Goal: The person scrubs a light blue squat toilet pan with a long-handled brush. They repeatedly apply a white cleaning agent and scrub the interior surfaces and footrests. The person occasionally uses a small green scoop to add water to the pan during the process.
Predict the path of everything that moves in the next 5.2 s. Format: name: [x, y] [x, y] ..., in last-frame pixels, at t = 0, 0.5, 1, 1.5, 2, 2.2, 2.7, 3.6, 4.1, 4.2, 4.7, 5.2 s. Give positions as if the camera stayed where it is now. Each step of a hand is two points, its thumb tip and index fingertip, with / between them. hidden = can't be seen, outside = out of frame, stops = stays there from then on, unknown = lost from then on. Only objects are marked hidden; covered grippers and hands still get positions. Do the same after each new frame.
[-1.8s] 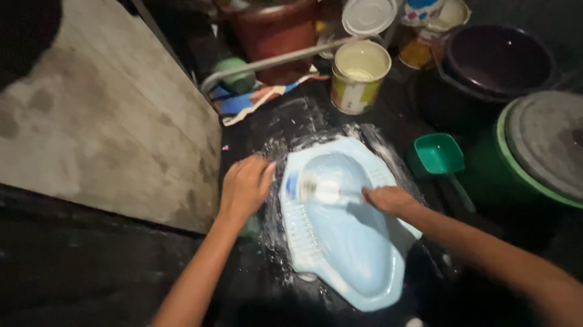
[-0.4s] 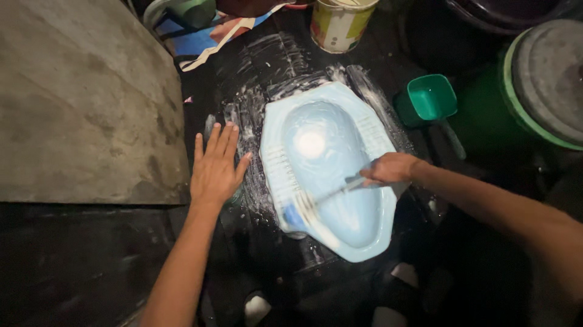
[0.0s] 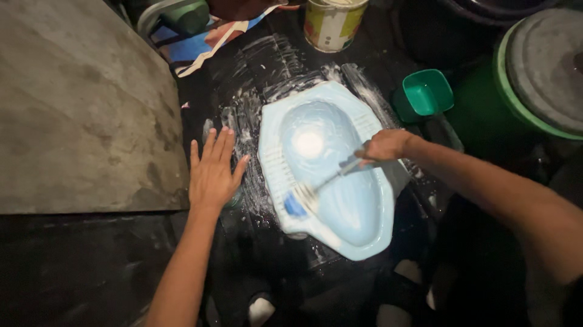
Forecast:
long-handled toilet brush with blue and white bristles: [325, 183] [329, 191] [306, 140] [316, 121] [301, 117] [310, 109] [326, 122] [312, 125] [300, 128] [303, 122] [308, 149] [331, 205]
right hand: [360, 171]/[359, 158] [362, 176]/[360, 164] [346, 151]/[348, 150] [342, 141]/[355, 143] [325, 136]/[337, 139] [332, 131]/[344, 136] [339, 153]/[345, 159] [334, 156]/[340, 161] [319, 152]/[326, 156] [328, 149]/[336, 151] [344, 153]/[348, 145] [364, 186]/[361, 175]

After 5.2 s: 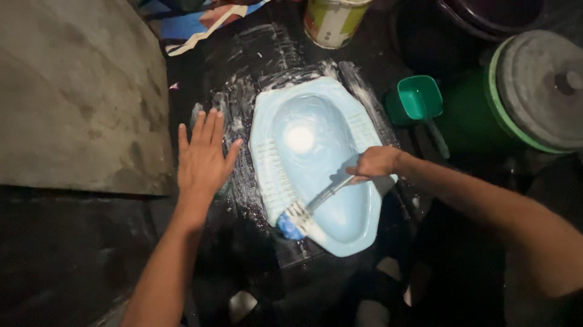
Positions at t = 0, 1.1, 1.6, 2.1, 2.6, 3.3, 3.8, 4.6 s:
long-handled toilet brush with blue and white bristles: [320, 199] [306, 119] [294, 121] [329, 118] [304, 111] [313, 184] [302, 149] [333, 103]
right hand: [353, 182]/[351, 171] [335, 141]/[345, 138] [324, 147]/[332, 148] [338, 148]/[340, 162] [320, 138]/[324, 147] [348, 171]/[351, 161] [345, 149]/[341, 143] [341, 142]/[342, 120]

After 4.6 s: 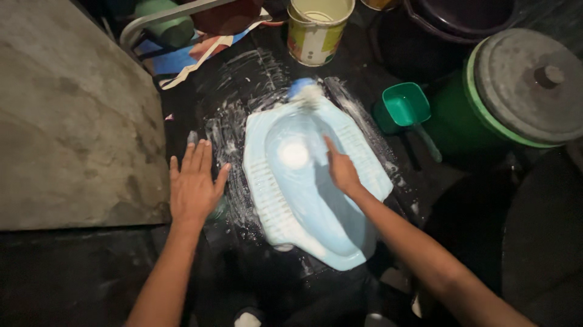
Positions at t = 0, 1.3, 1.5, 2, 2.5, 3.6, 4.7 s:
long-handled toilet brush with blue and white bristles: [316, 121] [263, 162] [273, 140] [311, 137] [338, 137] [340, 137] [371, 156]
right hand: [329, 157]/[327, 136] [304, 177]/[286, 164] [303, 169]/[290, 151] [328, 170]/[324, 153] [349, 171]/[348, 154] [349, 166]/[348, 147] [414, 139]/[391, 135]

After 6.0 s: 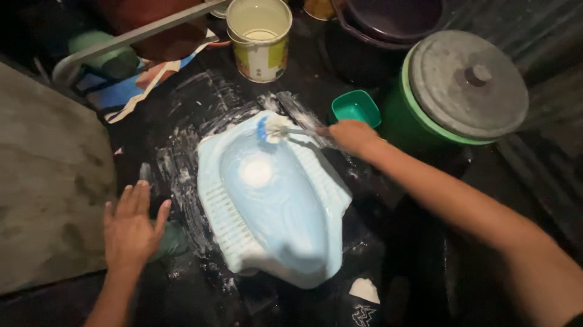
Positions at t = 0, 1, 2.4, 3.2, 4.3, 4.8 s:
long-handled toilet brush with blue and white bristles: [300, 132] [290, 136] [274, 158] [266, 189] [267, 177] [284, 196]
left hand: [169, 202]/[143, 181] [170, 199]/[143, 177] [180, 201]/[162, 190] [296, 259]/[301, 244] [184, 213]/[168, 180] [184, 215]/[170, 184]
right hand: [328, 137]/[322, 134] [318, 142]/[308, 137] [292, 187]/[288, 178] [292, 208]/[282, 195] [297, 202]/[290, 188] [319, 205]/[302, 195]

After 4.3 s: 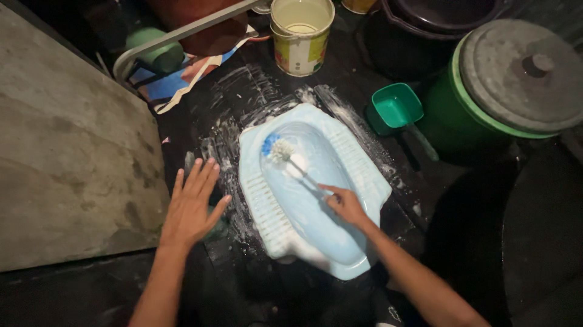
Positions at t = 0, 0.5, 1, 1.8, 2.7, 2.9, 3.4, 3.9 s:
long-handled toilet brush with blue and white bristles: [301, 171] [318, 190] [332, 176] [304, 175] [307, 177] [304, 172] [308, 178] [299, 186]
right hand: [329, 197]/[323, 183] [353, 201]/[336, 190] [348, 200]/[344, 184] [327, 197]/[319, 185] [321, 201]/[319, 187] [321, 198]/[318, 186] [323, 202]/[319, 193] [334, 210]/[326, 197]

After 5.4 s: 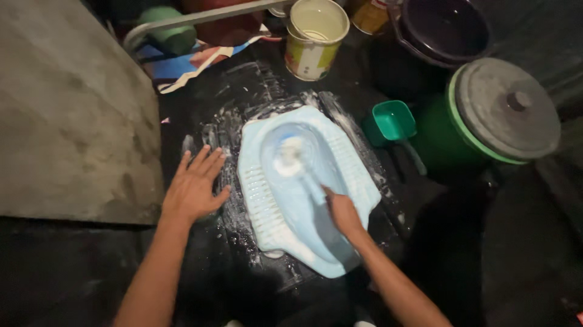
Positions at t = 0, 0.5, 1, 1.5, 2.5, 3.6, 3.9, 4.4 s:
long-handled toilet brush with blue and white bristles: [310, 174] [326, 188] [352, 186] [341, 185] [321, 198] [340, 214] [304, 191] [303, 183]
right hand: [331, 204]/[324, 186] [342, 217]/[337, 201] [377, 228]/[374, 210] [377, 193]/[375, 191] [359, 207]/[344, 201] [375, 204]/[369, 203] [364, 188]/[339, 181] [353, 180]/[345, 176]

